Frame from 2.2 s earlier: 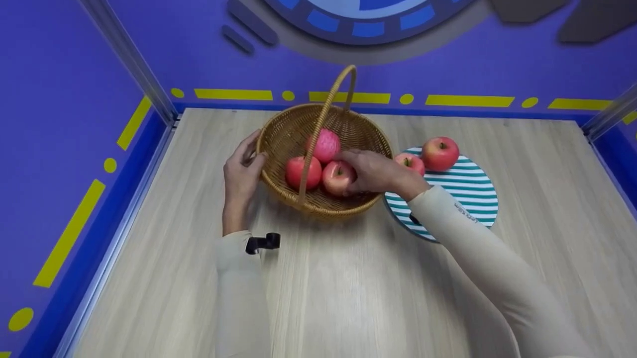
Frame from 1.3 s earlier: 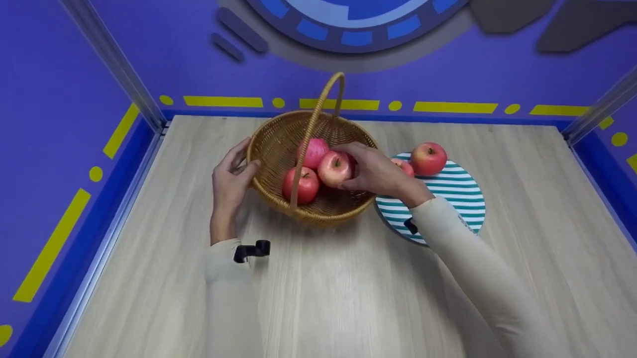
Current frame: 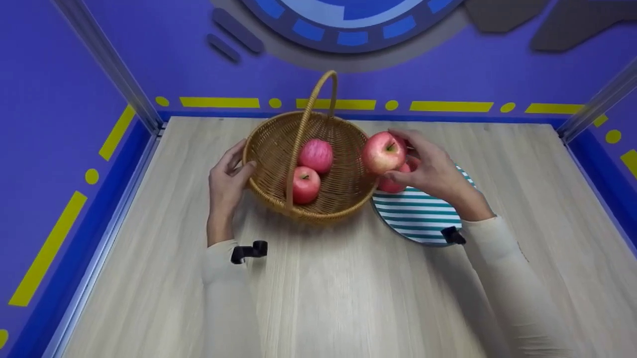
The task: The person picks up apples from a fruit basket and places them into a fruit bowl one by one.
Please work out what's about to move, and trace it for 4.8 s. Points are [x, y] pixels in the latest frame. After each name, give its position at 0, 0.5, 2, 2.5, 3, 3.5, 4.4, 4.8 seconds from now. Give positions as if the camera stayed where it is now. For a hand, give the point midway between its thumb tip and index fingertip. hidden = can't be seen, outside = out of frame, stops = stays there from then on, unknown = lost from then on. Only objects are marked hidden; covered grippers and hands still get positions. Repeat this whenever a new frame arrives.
red and yellow apple: [383, 155] [413, 153] [444, 178] [436, 184] stops
right hand: [390, 159] [419, 160] [449, 181] [442, 187] stops

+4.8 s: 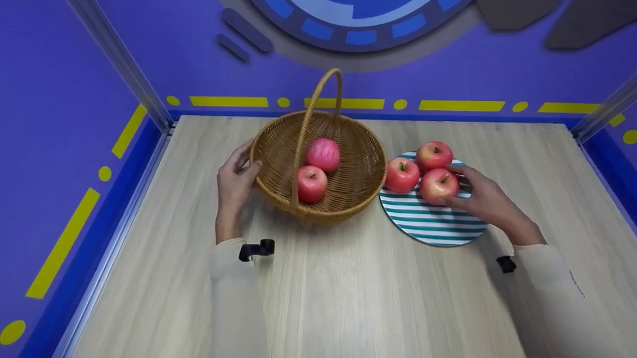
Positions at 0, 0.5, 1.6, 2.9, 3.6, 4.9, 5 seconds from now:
right hand: [446, 188] [446, 181] [411, 173] [351, 176] [333, 176] [327, 193] [327, 192]

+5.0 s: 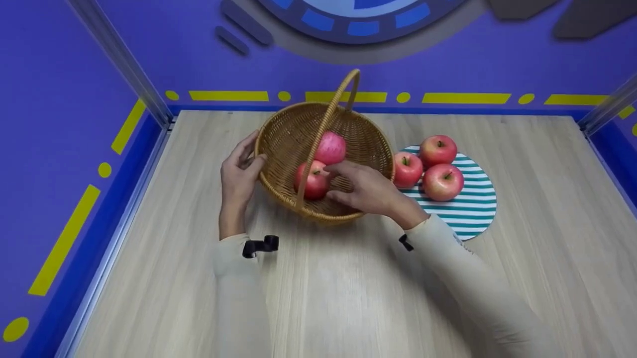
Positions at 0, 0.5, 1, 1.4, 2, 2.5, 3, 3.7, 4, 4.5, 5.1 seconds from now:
red apple: [313, 180] [313, 180] [314, 182] [315, 184] [318, 187] [321, 186] [320, 176] [334, 163] [343, 156] [364, 150] [398, 147]
right hand: [329, 188] [328, 188] [324, 185] [325, 186] [326, 188] [324, 187] [326, 178] [339, 165] [348, 158] [369, 152] [403, 151]

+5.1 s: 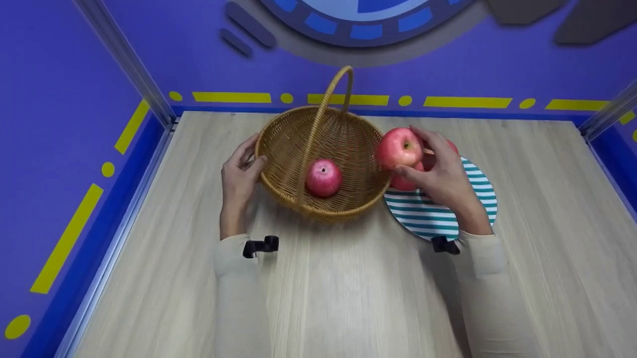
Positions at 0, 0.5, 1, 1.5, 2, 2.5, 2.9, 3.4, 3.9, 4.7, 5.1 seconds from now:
red apple: [399, 150] [424, 151] [442, 153] [464, 154] [479, 159] [491, 165] [492, 169] [491, 174] [486, 179] stops
right hand: [405, 153] [431, 154] [449, 155] [471, 155] [484, 159] [497, 165] [498, 169] [497, 173] [490, 179] stops

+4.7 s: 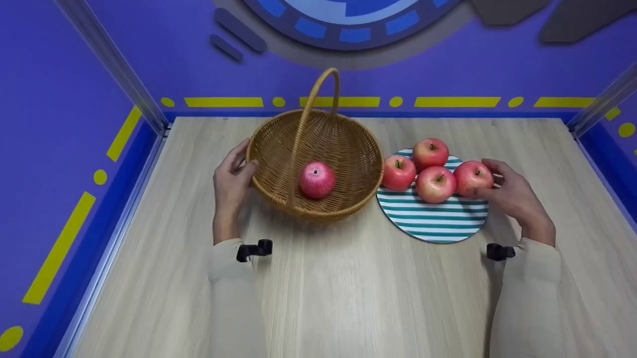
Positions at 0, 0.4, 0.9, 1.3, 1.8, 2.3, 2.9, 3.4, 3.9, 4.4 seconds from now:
right hand: [478, 178] [476, 178] [481, 171] [485, 164] [473, 161] [458, 158] [408, 157] [380, 160] [353, 171] [337, 173]

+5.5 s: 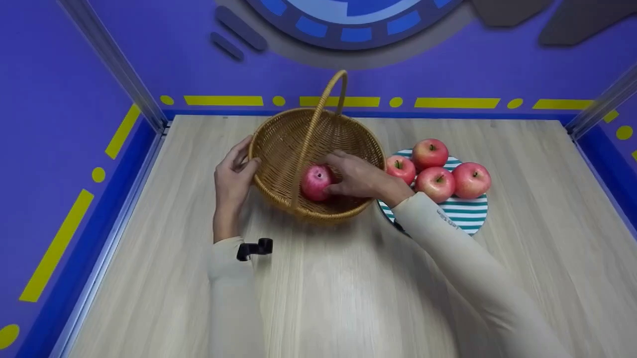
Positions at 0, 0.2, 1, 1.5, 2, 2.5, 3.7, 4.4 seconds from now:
pink streaked apple: [317, 183] [318, 186] [319, 186] [321, 180] [331, 172] [345, 166] [408, 181] [422, 210]
right hand: [324, 181] [325, 185] [324, 186] [325, 180] [336, 173] [351, 168] [418, 184] [430, 213]

